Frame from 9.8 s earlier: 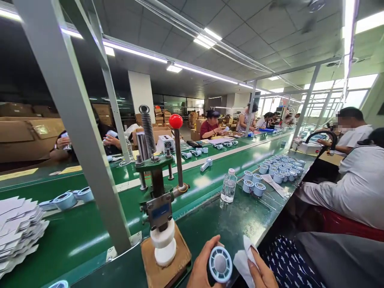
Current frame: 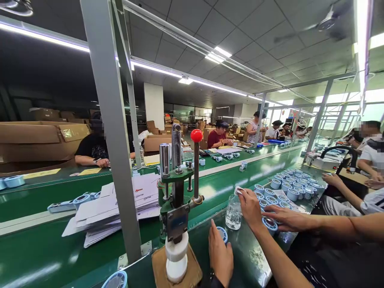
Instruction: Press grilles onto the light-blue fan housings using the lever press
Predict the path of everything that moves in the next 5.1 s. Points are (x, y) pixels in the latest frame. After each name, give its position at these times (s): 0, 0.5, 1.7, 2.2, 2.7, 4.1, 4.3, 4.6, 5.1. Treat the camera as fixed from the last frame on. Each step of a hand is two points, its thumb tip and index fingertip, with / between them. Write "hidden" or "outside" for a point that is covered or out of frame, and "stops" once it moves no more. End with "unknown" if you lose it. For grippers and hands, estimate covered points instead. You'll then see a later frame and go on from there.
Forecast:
light-blue fan housing with grille: (221, 236) (227, 278) (226, 281) (228, 285) (223, 279) hidden (226, 279) (226, 272) (226, 280)
white wiping cloth: (239, 191) (240, 264) (231, 277) (233, 281) (230, 277) hidden hidden (234, 267) (229, 276)
left hand: (226, 245)/(212, 221) outside/(216, 255) outside/(227, 264) stops
right hand: (241, 192)/(237, 189) (240, 265)/(232, 258) outside outside outside unknown

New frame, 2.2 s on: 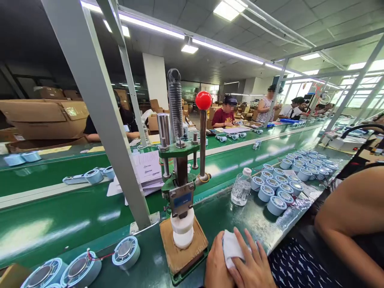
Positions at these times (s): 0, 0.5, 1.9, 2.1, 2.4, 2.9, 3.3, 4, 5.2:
light-blue fan housing with grille: (227, 249) (223, 244) hidden (226, 244) (226, 239) (226, 245) (225, 244) stops
white wiping cloth: (232, 247) (230, 244) hidden hidden (234, 236) (229, 243) (227, 237) (229, 233) (237, 243)

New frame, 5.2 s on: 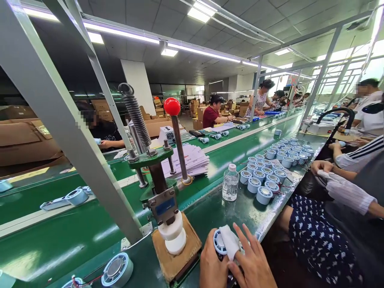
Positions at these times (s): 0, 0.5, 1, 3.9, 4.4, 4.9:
light-blue fan housing with grille: (221, 242) (219, 240) (221, 250) (222, 256) (224, 252) (224, 257)
white wiping cloth: (230, 241) (222, 231) (226, 247) hidden (230, 241) (226, 246)
left hand: (223, 251)/(218, 231) (224, 248)/(219, 230) (225, 249)/(222, 232) (228, 278)/(220, 240) (229, 272)/(222, 236) (229, 266)/(222, 237)
right hand: (223, 258)/(226, 250) (225, 254)/(226, 256) (222, 260)/(225, 259) unknown

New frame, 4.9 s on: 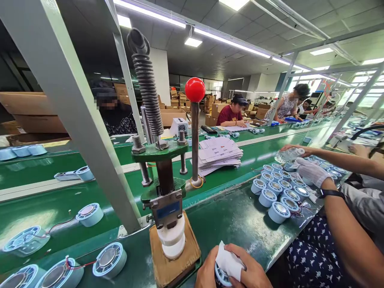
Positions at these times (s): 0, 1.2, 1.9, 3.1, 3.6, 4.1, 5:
light-blue fan housing with grille: (224, 272) (223, 268) (222, 265) (224, 264) (215, 263) (216, 261) (217, 255)
white wiping cloth: (229, 262) (229, 258) (227, 257) (241, 241) (224, 252) (221, 253) (236, 237)
left hand: (229, 285)/(224, 248) outside/(221, 247) (223, 286)/(220, 246) (224, 286)/(221, 245) (218, 278)/(213, 243) (221, 274)/(217, 243) (223, 268)/(215, 239)
right hand: (231, 274)/(226, 262) (233, 273)/(226, 259) (233, 272)/(226, 263) (248, 245)/(238, 236) (226, 276)/(231, 281) (225, 271)/(227, 273) (240, 234)/(235, 242)

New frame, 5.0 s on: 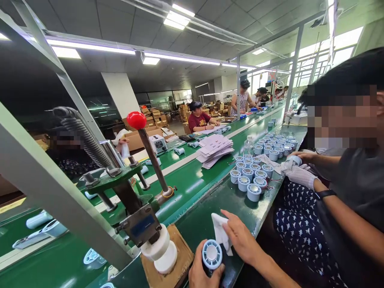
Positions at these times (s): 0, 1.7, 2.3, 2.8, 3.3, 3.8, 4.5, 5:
light-blue fan housing with grille: (212, 254) (212, 251) (212, 251) (218, 250) (228, 261) (228, 265) (226, 270) (226, 263)
white wiping cloth: (221, 231) hidden hidden (263, 234) (229, 240) (229, 251) (228, 258) (230, 258)

